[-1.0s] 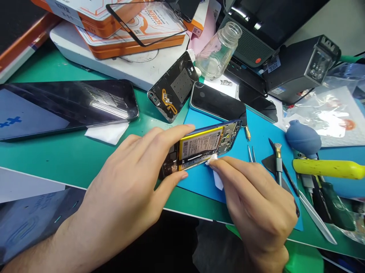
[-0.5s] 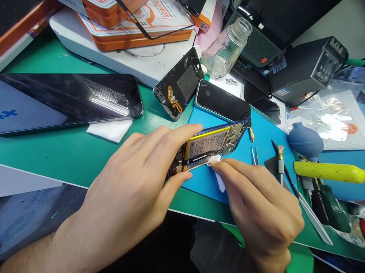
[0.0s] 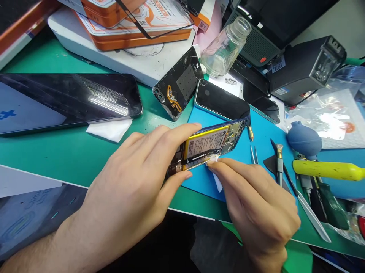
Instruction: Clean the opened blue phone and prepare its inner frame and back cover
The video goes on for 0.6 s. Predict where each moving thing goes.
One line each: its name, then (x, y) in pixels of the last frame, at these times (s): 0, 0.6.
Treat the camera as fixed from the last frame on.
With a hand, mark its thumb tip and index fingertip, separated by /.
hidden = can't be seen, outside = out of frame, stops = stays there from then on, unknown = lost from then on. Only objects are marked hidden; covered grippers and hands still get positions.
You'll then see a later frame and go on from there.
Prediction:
small white cleaning wipe: (216, 168) (237, 174)
left hand: (186, 162)/(199, 126) (186, 168)/(192, 124)
right hand: (220, 175)/(210, 165) (232, 172)/(249, 178)

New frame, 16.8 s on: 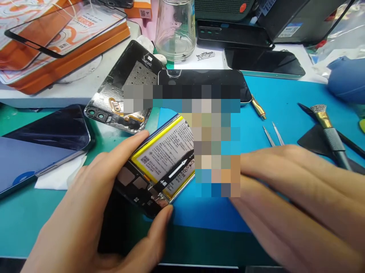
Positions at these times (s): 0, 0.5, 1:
small white cleaning wipe: hidden (197, 180) (184, 196)
right hand: (225, 191)/(205, 187) (209, 200)/(199, 195) (216, 225)/(195, 220)

